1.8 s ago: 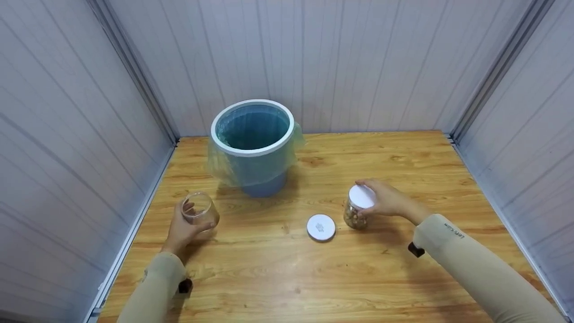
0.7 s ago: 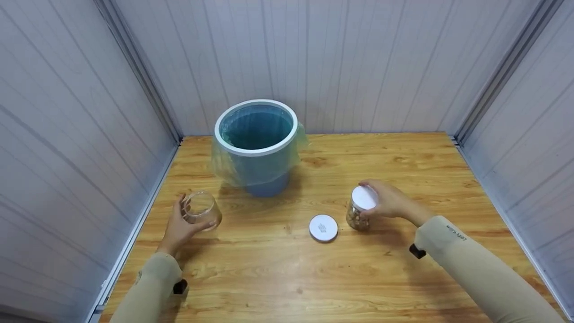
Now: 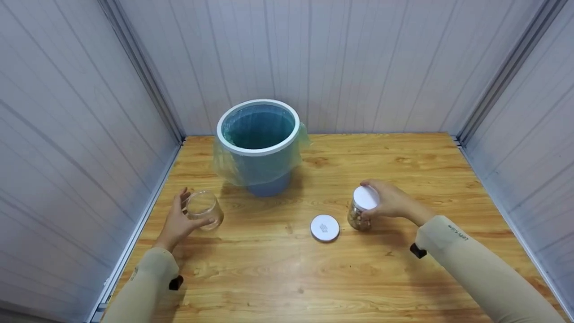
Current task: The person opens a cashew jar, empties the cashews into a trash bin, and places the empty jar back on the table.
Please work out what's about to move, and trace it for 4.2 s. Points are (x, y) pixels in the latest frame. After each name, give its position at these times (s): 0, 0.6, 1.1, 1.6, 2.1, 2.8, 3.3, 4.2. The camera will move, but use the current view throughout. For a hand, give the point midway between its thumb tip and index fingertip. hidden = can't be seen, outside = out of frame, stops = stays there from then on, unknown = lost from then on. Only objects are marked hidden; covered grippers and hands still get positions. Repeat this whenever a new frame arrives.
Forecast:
clear jar of cashews: (362, 213) (362, 208) (361, 204) (361, 199) (360, 197) (358, 198) (356, 199) (345, 198)
plain white jar lid: (366, 197) (368, 193) (367, 187) (367, 183) (367, 183) (365, 185) (363, 185) (354, 185)
left hand: (196, 201) (195, 189) (197, 182) (207, 177) (219, 177) (235, 184) (246, 186) (260, 189)
right hand: (359, 198) (360, 193) (360, 188) (360, 183) (360, 183) (357, 185) (355, 186) (346, 186)

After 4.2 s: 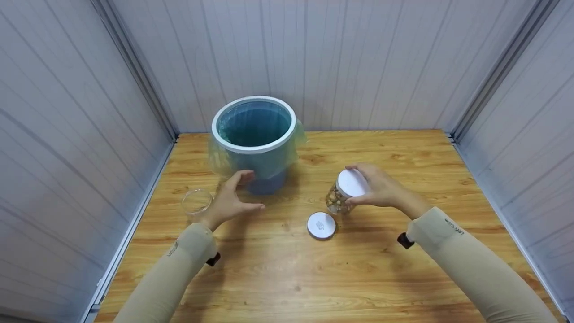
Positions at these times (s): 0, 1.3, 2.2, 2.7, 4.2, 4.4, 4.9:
clear jar of cashews: (343, 195) (335, 192) (330, 191) (326, 190) (316, 192) stops
plain white jar lid: (352, 182) (349, 180) (346, 179) (342, 180) (332, 183) stops
left hand: (257, 187) (274, 188) (287, 190) (294, 191) (311, 194) stops
right hand: (344, 183) (339, 180) (336, 179) (333, 180) (323, 183) stops

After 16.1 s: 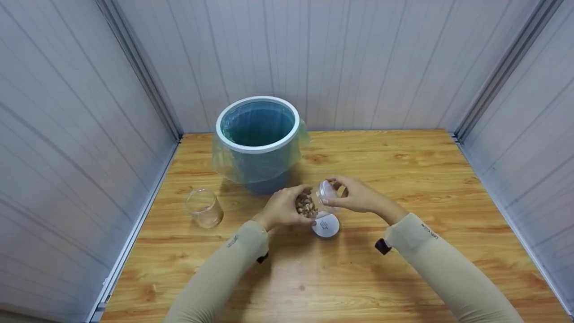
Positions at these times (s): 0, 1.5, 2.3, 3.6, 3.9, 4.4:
plain white jar lid: (328, 195) (330, 195) (336, 192) (347, 189) (350, 188) (355, 191)
right hand: (321, 190) (323, 195) (329, 192) (338, 189) (341, 188) (346, 191)

